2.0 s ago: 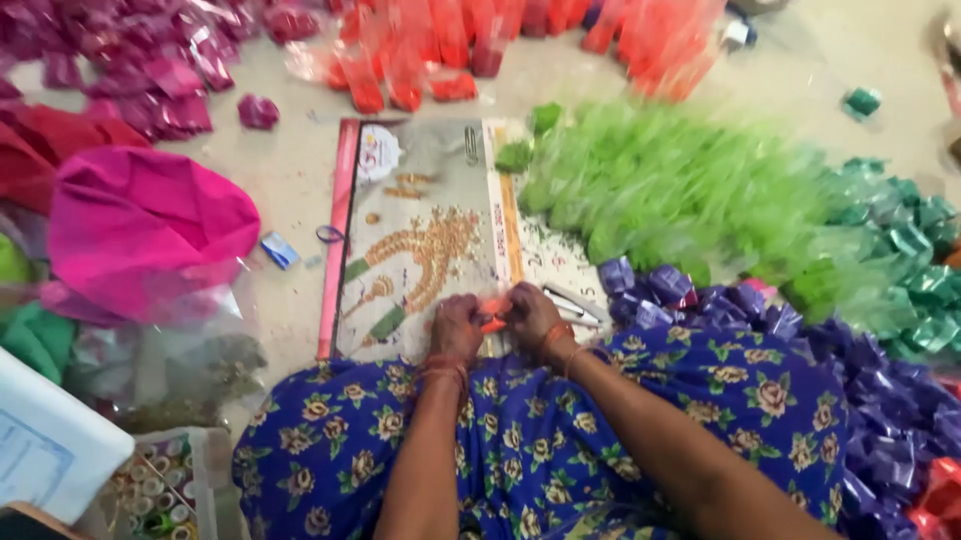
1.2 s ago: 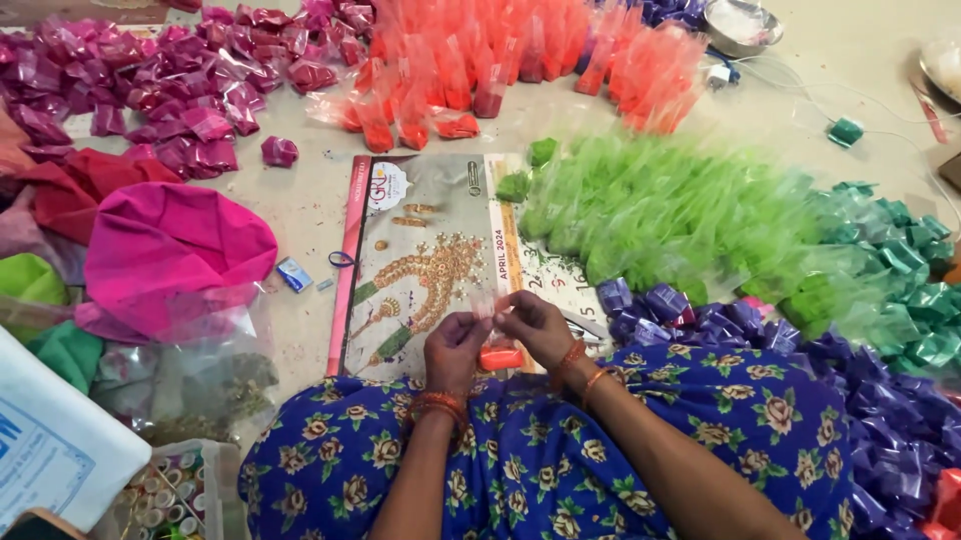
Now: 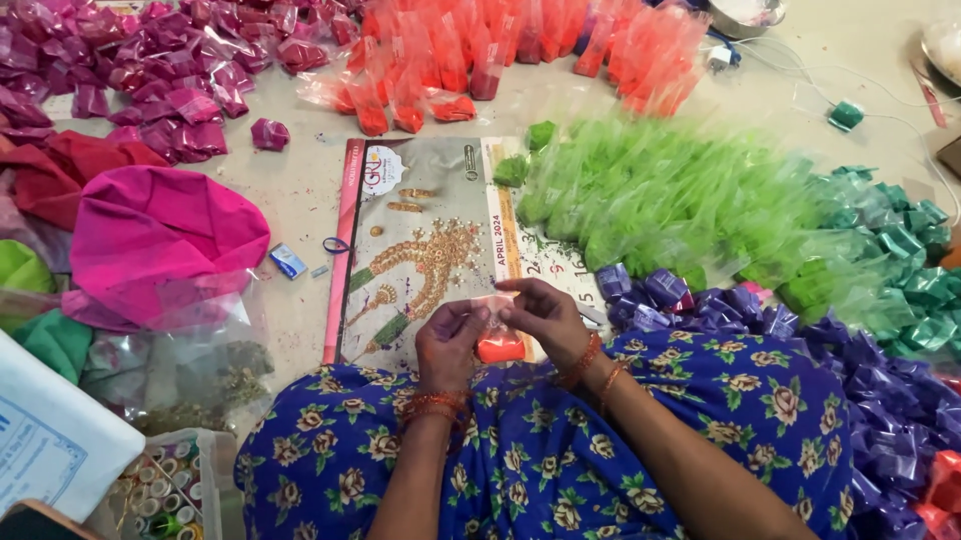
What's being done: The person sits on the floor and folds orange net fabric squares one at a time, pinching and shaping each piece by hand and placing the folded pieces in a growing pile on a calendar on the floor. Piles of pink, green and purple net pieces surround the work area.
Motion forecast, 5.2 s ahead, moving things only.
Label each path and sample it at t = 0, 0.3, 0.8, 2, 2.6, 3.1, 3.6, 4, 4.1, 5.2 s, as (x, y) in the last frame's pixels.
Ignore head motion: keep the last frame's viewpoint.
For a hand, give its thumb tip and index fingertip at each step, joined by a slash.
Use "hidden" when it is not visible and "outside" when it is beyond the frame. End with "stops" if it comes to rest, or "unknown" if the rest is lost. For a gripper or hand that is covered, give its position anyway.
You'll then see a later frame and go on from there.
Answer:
metal stapler: (590, 320) (590, 320) (590, 320) (590, 320) (590, 320) (590, 320) (538, 310) (507, 336) (507, 336) (578, 310)
left hand: (482, 312)/(482, 306) (479, 320)/(481, 310) (484, 317)/(487, 309) (475, 321)/(474, 314) (490, 325)/(486, 315) (489, 331)/(489, 327) (490, 335)/(490, 326) (497, 338)/(496, 330) (496, 338)/(496, 328) (487, 332)/(490, 325)
right hand: (506, 313)/(498, 290) (513, 310)/(505, 301) (512, 310)/(504, 307) (512, 318)/(510, 315) (507, 321)/(502, 309) (501, 337)/(505, 331) (521, 324)/(531, 294) (507, 346)/(504, 315) (507, 343)/(504, 315) (512, 346)/(509, 333)

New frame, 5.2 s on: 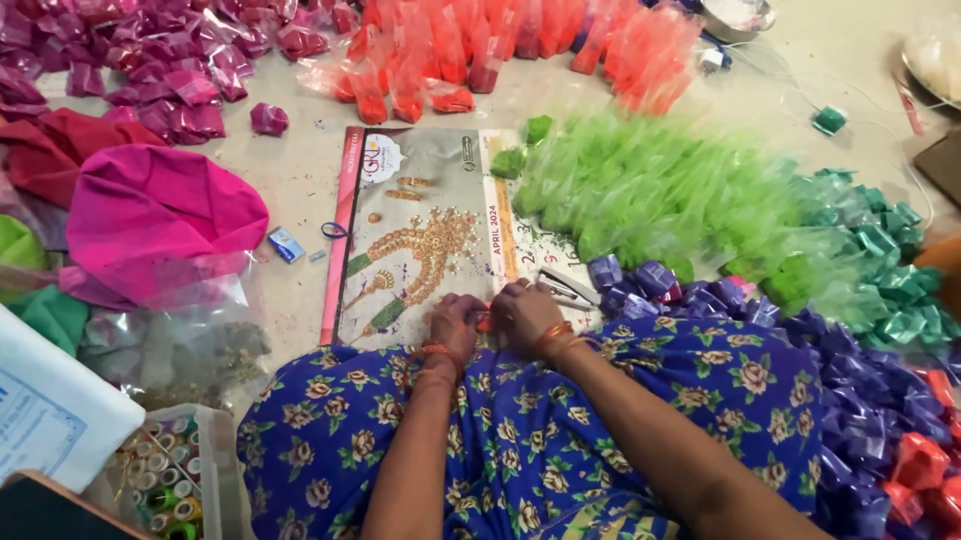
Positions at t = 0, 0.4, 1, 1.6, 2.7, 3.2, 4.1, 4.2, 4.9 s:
orange packet in clear plastic: (485, 320) (811, 328) hidden hidden hidden hidden hidden hidden hidden
bunch of orange packets: (428, 99) (428, 99) (428, 99) (420, 104) (442, 120) (443, 323) stops
bunch of orange packets: (357, 91) (357, 91) (357, 91) (357, 91) (357, 91) (357, 91) (343, 104) (335, 100) (361, 259)
bunch of orange packets: hidden hidden hidden (423, 67) (423, 67) (423, 67) (423, 67) (423, 67) (426, 43)
left hand: (477, 314)/(480, 308) (404, 302)/(377, 249) (394, 303)/(382, 273) (427, 330)/(418, 308) (436, 318)/(425, 310) (309, 257)/(286, 256) (315, 265)/(294, 263) (311, 262)/(289, 261) (325, 291)/(298, 285)
right hand: (500, 327)/(498, 315) (815, 344)/(842, 338) (532, 240)/(529, 230) (432, 125)/(427, 111) (430, 90)/(430, 92) (369, 221)/(355, 212) (342, 87)/(341, 89) (357, 95)/(356, 99) (419, 55)/outside

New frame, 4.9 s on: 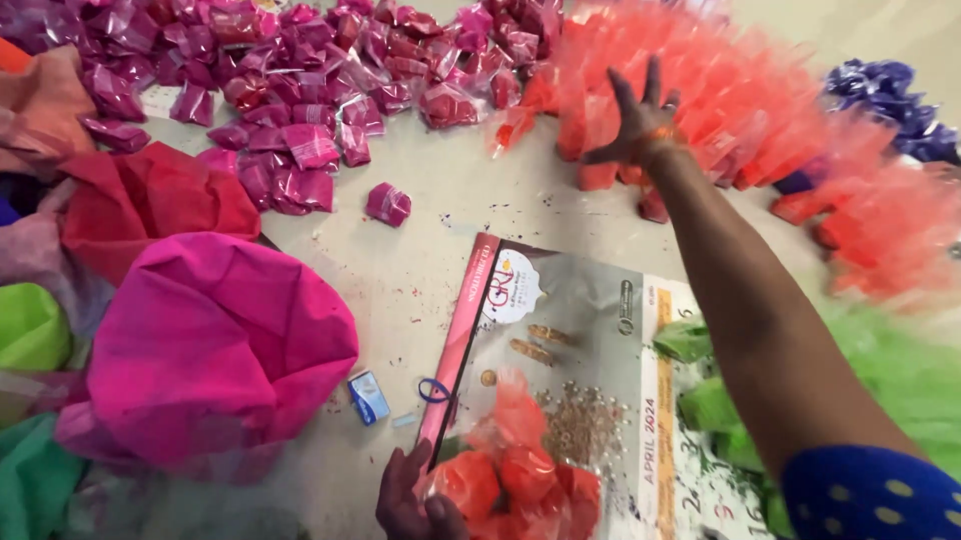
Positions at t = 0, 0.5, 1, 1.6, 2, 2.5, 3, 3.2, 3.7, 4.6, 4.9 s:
bunch of orange packets: (598, 162) (582, 229) (570, 424) (531, 366) stops
orange packet in clear plastic: hidden hidden (627, 465) outside outside outside outside outside outside outside outside
left hand: (432, 493)/(392, 459) (429, 510)/(382, 464) outside outside outside outside outside outside outside outside outside
right hand: (583, 171)/(606, 81) (612, 225)/(614, 221) (639, 463)/(637, 444) (649, 527)/(649, 519) outside outside outside outside outside outside outside

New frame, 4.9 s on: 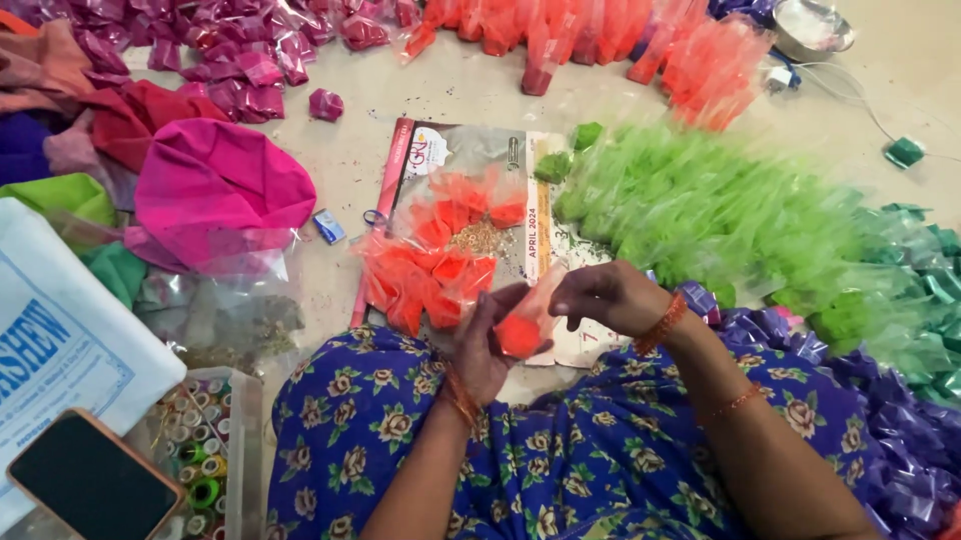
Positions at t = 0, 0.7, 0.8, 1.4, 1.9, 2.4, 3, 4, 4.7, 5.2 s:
orange packet in clear plastic: (521, 330) (531, 331) (536, 333) (575, 352) (572, 353) (583, 341) (542, 320) (519, 318) (514, 322) (512, 313)
left hand: (481, 296)/(515, 287) (518, 314)/(526, 299) (526, 317)/(533, 302) (558, 339)/(562, 337) (564, 326)/(574, 313) (572, 328)/(576, 319) (517, 300)/(525, 296) (461, 293)/(498, 258) (464, 294)/(504, 263) (454, 293)/(481, 270)
right hand: (562, 309)/(559, 314) (566, 291)/(569, 283) (568, 290)/(575, 283) (560, 299)/(567, 292) (560, 283)/(568, 274) (570, 265)/(578, 258) (564, 299)/(576, 282) (548, 300)/(545, 294) (540, 314)/(548, 303) (549, 309)/(561, 296)

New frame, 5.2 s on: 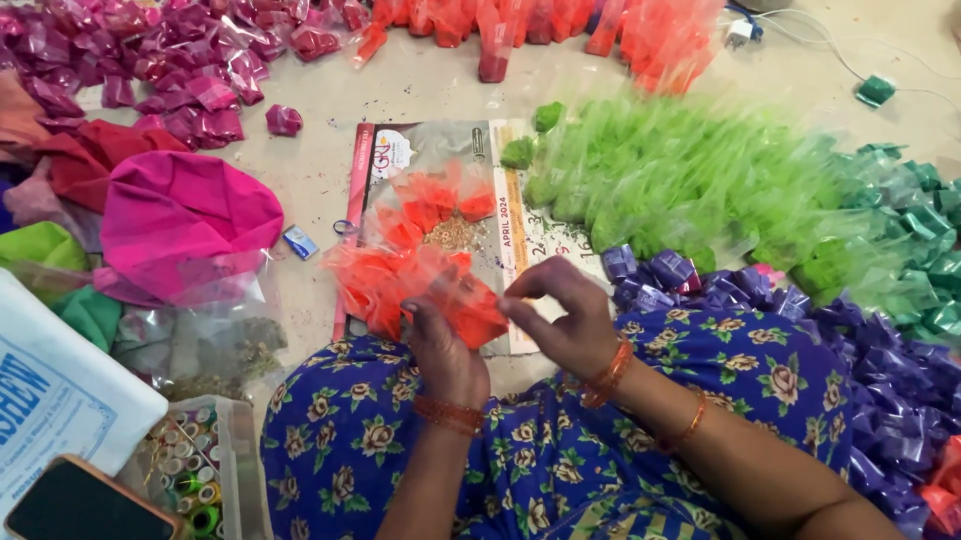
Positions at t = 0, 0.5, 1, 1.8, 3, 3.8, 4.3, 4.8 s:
orange packet in clear plastic: (475, 314) (482, 317) (475, 313) (489, 300) (458, 298) (509, 312) stops
left hand: (409, 303)/(439, 274) (475, 290)/(468, 273) (437, 293)/(441, 276) (433, 295)/(461, 266) (422, 293)/(452, 273) (484, 301)/(498, 288) stops
right hand: (502, 306)/(513, 292) (499, 299)/(504, 294) (499, 296)/(500, 280) (519, 286)/(502, 264) (535, 283)/(490, 249) (526, 266)/(530, 258) (544, 254)/(546, 247) (547, 255)/(549, 248)

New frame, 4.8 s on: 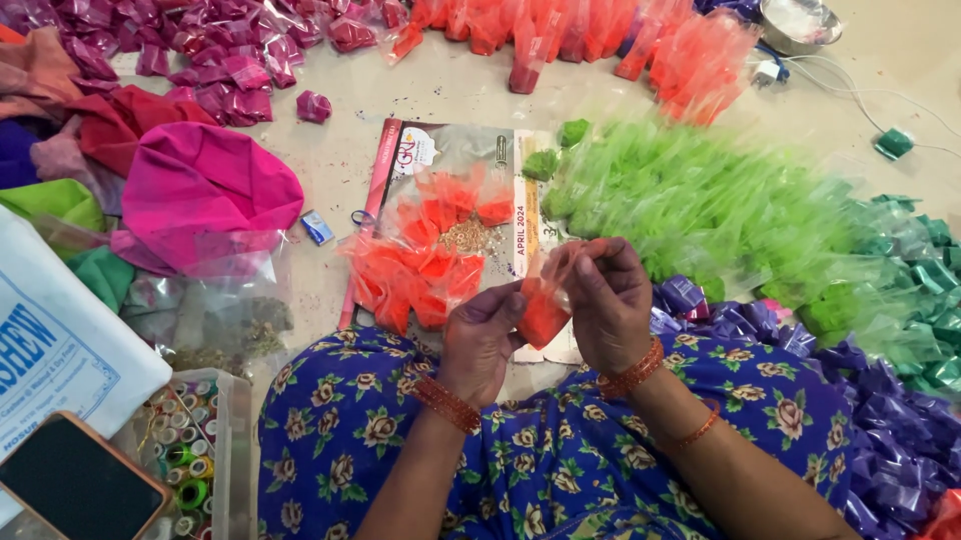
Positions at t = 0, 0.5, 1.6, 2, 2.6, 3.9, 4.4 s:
orange packet in clear plastic: (542, 310) (548, 313) (549, 311) (558, 318) (555, 315) (522, 300) (516, 320)
left hand: (513, 297)/(525, 286) (533, 297)/(525, 290) (540, 291)/(538, 280) (539, 308)/(533, 299) (544, 306)/(537, 303) (511, 293)/(507, 283) (505, 314)/(504, 308)
right hand: (585, 263)/(587, 256) (590, 258)/(594, 253) (574, 263)/(581, 257) (581, 257)/(591, 254) (587, 252)/(598, 251) (537, 292)/(535, 282) (530, 318)/(530, 309)

